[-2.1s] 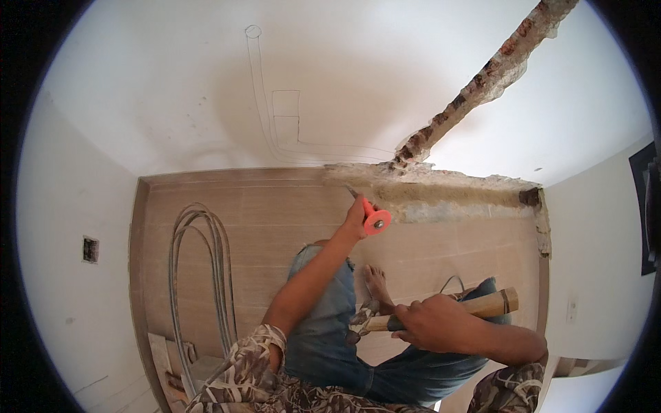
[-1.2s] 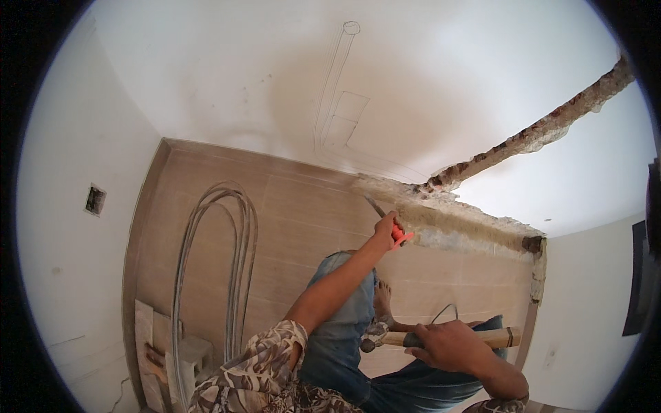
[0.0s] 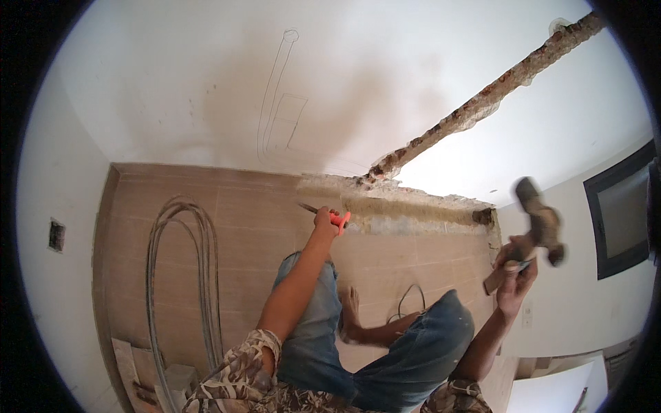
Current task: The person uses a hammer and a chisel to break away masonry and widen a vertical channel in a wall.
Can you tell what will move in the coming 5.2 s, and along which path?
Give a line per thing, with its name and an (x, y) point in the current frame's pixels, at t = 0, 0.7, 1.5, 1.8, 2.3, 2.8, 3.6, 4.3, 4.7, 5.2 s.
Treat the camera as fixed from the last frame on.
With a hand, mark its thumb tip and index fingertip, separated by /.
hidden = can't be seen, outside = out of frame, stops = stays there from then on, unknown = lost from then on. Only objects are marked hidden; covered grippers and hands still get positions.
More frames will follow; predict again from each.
steel chisel with orange guard: (330, 217) (320, 218) (347, 182) (307, 212) (352, 213) (320, 217) (324, 230) (327, 264) (319, 233) (329, 234)
ball-peen hammer with wooden handle: (525, 248) (385, 285) (363, 221) (361, 232) (418, 248) (371, 250) (366, 280) (418, 256) (548, 276) (459, 250)
left hand: (329, 207)/(331, 211) (316, 206)/(318, 209) (363, 178)/(352, 186) (316, 206)/(311, 211) (356, 208)/(357, 216) (321, 207)/(325, 215) (323, 218)/(327, 224) (332, 255)/(333, 261) (323, 225)/(324, 229) (333, 220)/(334, 225)
right hand: (513, 263)/(513, 241) (381, 272)/(384, 278) (354, 222)/(356, 219) (357, 236)/(352, 235) (412, 256)/(408, 251) (372, 259)/(368, 262) (364, 288)/(363, 281) (413, 266)/(418, 254) (558, 282)/(554, 263) (470, 257)/(453, 240)

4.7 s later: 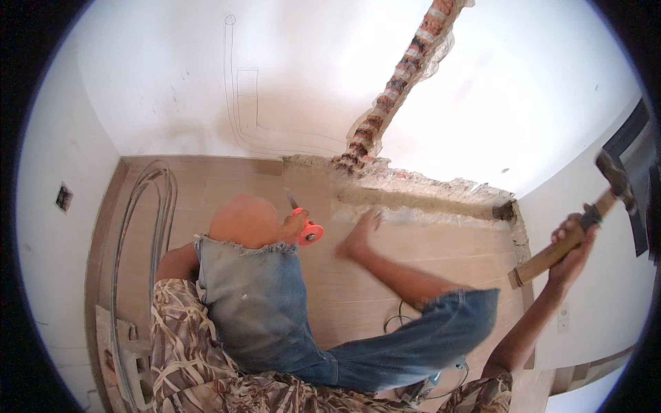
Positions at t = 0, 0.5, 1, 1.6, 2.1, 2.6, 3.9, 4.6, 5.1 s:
steel chisel with orange guard: (303, 221) (311, 218) (326, 186) (337, 172) (334, 173) (324, 186) (320, 176) (321, 175) (325, 209)
ball-peen hammer with wooden handle: (580, 225) (455, 215) (364, 243) (350, 249) (346, 227) (345, 232) (369, 268) (332, 217) (357, 223)
left hand: (307, 212)/(308, 218) (312, 203)/(316, 209) (324, 179)/(330, 186) (335, 161)/(337, 166) (335, 167)/(335, 172) (323, 176)/(327, 184) (320, 163)/(322, 170) (323, 163)/(326, 169) (323, 201)/(327, 207)
right hand: (596, 227)/(584, 205) (470, 221)/(445, 205) (358, 245)/(352, 245) (344, 240)/(350, 231) (343, 230)/(346, 230) (344, 239)/(339, 241) (343, 242)/(341, 250) (332, 223)/(332, 227) (353, 230)/(345, 234)

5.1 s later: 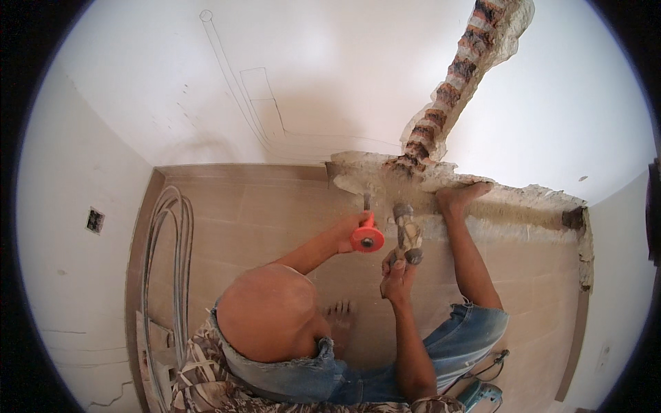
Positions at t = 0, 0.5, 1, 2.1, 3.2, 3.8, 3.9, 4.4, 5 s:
steel chisel with orange guard: (368, 227) (357, 244) (332, 251) (344, 255) stops
ball-peen hammer with wooden handle: (405, 250) (427, 251) (396, 257) (374, 267) (372, 271) stops
white plaster chunk with pencil line: (349, 183) (349, 183) (349, 183) (351, 183) (488, 155) (479, 149) (476, 150) (477, 162) (447, 158)
left hand: (368, 213)/(373, 221) (356, 232)/(361, 238) (336, 257)/(333, 255) (338, 187)/(338, 180) (477, 180)/(480, 153) (482, 184)/(484, 156) (482, 185)/(483, 156) (489, 192)/(487, 167) (444, 162)/(431, 157)
right hand: (398, 262)/(390, 259) (435, 253)/(415, 253) (391, 251)/(388, 262) (365, 265)/(368, 272) (373, 256)/(369, 263) (371, 257)/(370, 263) (372, 258)/(371, 264) (374, 255)/(369, 261) (375, 260)/(372, 267)

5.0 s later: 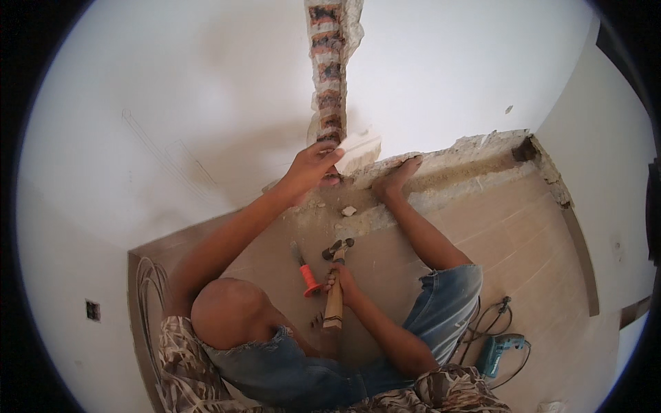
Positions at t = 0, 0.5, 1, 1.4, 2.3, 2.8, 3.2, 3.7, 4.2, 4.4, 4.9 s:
steel chisel with orange guard: (306, 272) (305, 270) (309, 225) (317, 209) (264, 224) (265, 213) (264, 212) (268, 209) (273, 207) (281, 199) (285, 201)
ball-peen hammer with wooden handle: (336, 277) (336, 279) (376, 230) (400, 236) (330, 261) (340, 295) (390, 303) (353, 304) (343, 282) (307, 243) (357, 266)
white plaster chunk with pencil line: (357, 151) (350, 203) stops
left hand: (340, 156)/(335, 156) (309, 270)/(312, 274) (315, 215)/(319, 221) (314, 197)/(320, 199) (263, 211)/(272, 212) (263, 202)/(270, 204) (265, 197)/(266, 200) (267, 197)/(269, 199) (269, 192)/(273, 194) (276, 186)/(279, 189) (276, 185)/(281, 190)
right hand: (333, 265)/(333, 271) (333, 266)/(331, 272) (375, 229)/(370, 232) (409, 247)/(389, 237) (326, 282)/(330, 271) (303, 276)/(312, 266) (325, 281)/(331, 276) (313, 303)/(316, 276) (328, 291)/(314, 270) (308, 258)/(313, 260) (328, 275)/(324, 252)

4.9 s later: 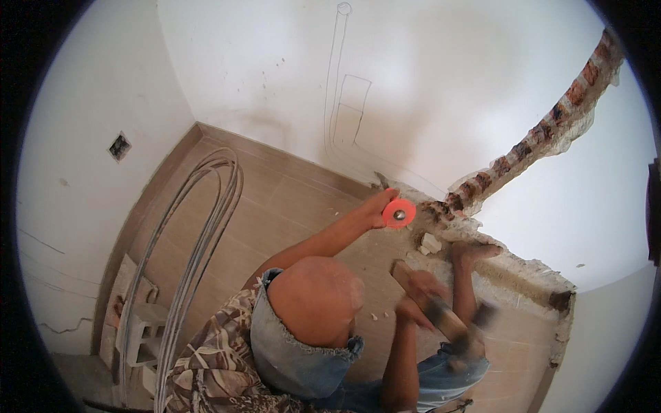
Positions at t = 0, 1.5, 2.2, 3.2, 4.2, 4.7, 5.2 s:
steel chisel with orange guard: (396, 206) (396, 197) (402, 195) (400, 189) (394, 186) (401, 190) (408, 194)
ball-peen hammer with wooden handle: (438, 312) (491, 358) (488, 333) (423, 259) (402, 239) (440, 289) (436, 303)
left hand: (394, 186)/(396, 194) (402, 190)/(403, 190) (400, 180)/(405, 183) (397, 175)/(403, 179) (400, 176)/(403, 177) (396, 180)/(400, 183) (407, 192)/(409, 191)
right hand: (416, 306)/(412, 280) (487, 381)/(491, 333) (476, 309)/(457, 287) (427, 263)/(411, 263) (409, 251)/(395, 262) (452, 293)/(426, 298) (451, 305)/(422, 310)

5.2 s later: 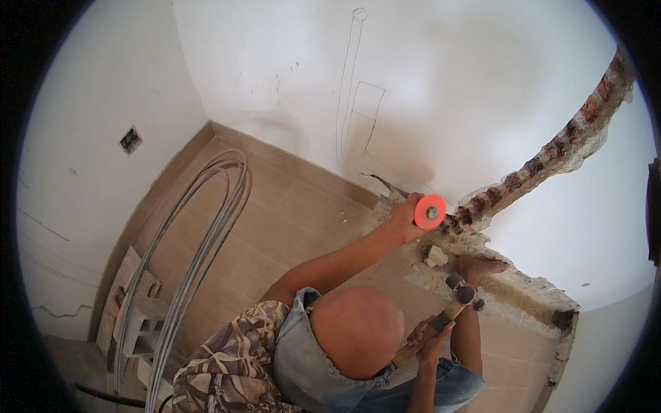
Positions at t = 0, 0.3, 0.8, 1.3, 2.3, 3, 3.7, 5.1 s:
steel chisel with orange guard: (424, 209) (373, 245) (353, 224) (356, 223) (353, 224) (366, 277) (350, 284) (381, 289)
ball-peen hammer with wooden handle: (442, 320) (437, 328) (407, 311) (370, 279) (376, 291) (395, 341) (374, 330) (393, 348)
rough beige plaster chunk: hidden hidden hidden hidden (377, 188) (412, 255) (403, 249) (436, 254)
left hand: (424, 207)/(425, 206) (382, 229)/(386, 237) (356, 208)/(361, 220) (359, 209)/(363, 220) (358, 207)/(361, 217) (371, 281)/(358, 286) (341, 285)/(341, 273) (427, 266)/(425, 250)
right hand: (456, 323)/(427, 326) (452, 333)/(426, 332) (399, 322)/(398, 323) (363, 291)/(381, 281) (371, 298)/(388, 294) (389, 347)/(393, 344) (365, 338)/(379, 334) (380, 344)/(392, 340)

